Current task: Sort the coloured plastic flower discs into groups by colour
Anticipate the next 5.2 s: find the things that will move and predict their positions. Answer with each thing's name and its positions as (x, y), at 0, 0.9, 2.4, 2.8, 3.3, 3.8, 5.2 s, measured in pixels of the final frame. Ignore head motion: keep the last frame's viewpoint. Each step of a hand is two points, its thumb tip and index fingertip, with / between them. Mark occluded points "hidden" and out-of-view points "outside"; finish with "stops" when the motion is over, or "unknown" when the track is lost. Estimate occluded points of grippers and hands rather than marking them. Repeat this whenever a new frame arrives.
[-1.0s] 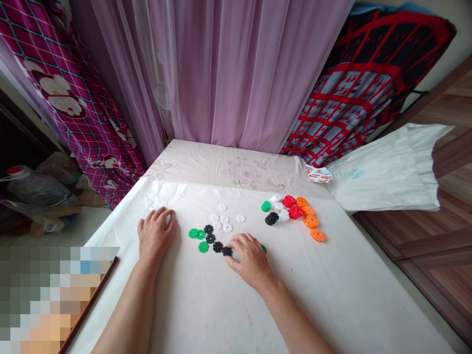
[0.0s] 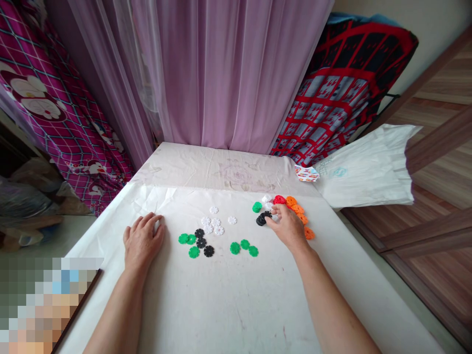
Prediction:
black flower disc: (209, 251) (209, 250) (264, 217) (264, 217) hidden hidden hidden
black flower disc: (201, 243) (201, 243) (201, 243) (201, 243) (267, 215) (264, 216) hidden
black flower disc: (199, 233) (199, 233) (199, 233) (199, 233) (199, 233) (199, 233) (267, 215)
right hand: (268, 218)/(271, 209) (211, 254)/(210, 248) (217, 246)/(213, 241) (202, 247)/(202, 241) (268, 216)/(269, 213) (263, 216)/(261, 213) (269, 216)/(269, 212)

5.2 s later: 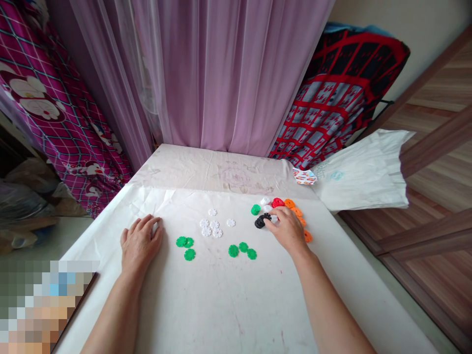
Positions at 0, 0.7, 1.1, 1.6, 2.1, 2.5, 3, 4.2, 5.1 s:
stack of green flower discs: (256, 209) (256, 209) (256, 209) (253, 209) (246, 211) stops
green flower disc: (251, 254) (251, 254) (251, 254) (251, 254) (251, 254) (251, 254) (251, 257) (251, 209) hidden
green flower disc: (243, 247) (243, 247) (243, 247) (243, 247) (243, 247) (243, 247) (243, 247) (243, 247) (253, 207)
right hand: (267, 218)/(268, 214) (254, 248)/(250, 251) (258, 212)/(254, 202) (257, 214)/(253, 211) (250, 218)/(247, 214) (252, 220)/(249, 221) (255, 260)/(252, 255) (254, 232)/(251, 232) (255, 210)/(253, 200)

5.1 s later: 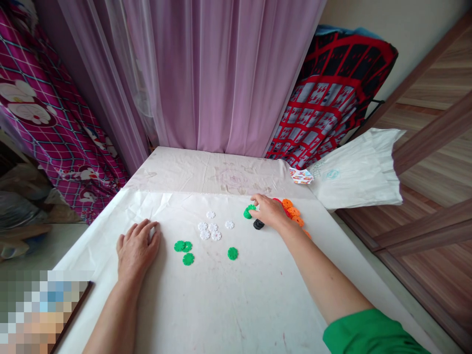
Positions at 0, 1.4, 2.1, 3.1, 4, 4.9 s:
green flower disc: (251, 208) (244, 229) (249, 210) (249, 210) (249, 210) hidden
green flower disc: (233, 254) (233, 254) (233, 254) (230, 248) (236, 234) (248, 211)
right hand: (253, 211)/(251, 201) (246, 233)/(242, 226) (252, 211)/(250, 206) (233, 251)/(232, 251) (238, 236)/(238, 231) (197, 243)/(190, 232)

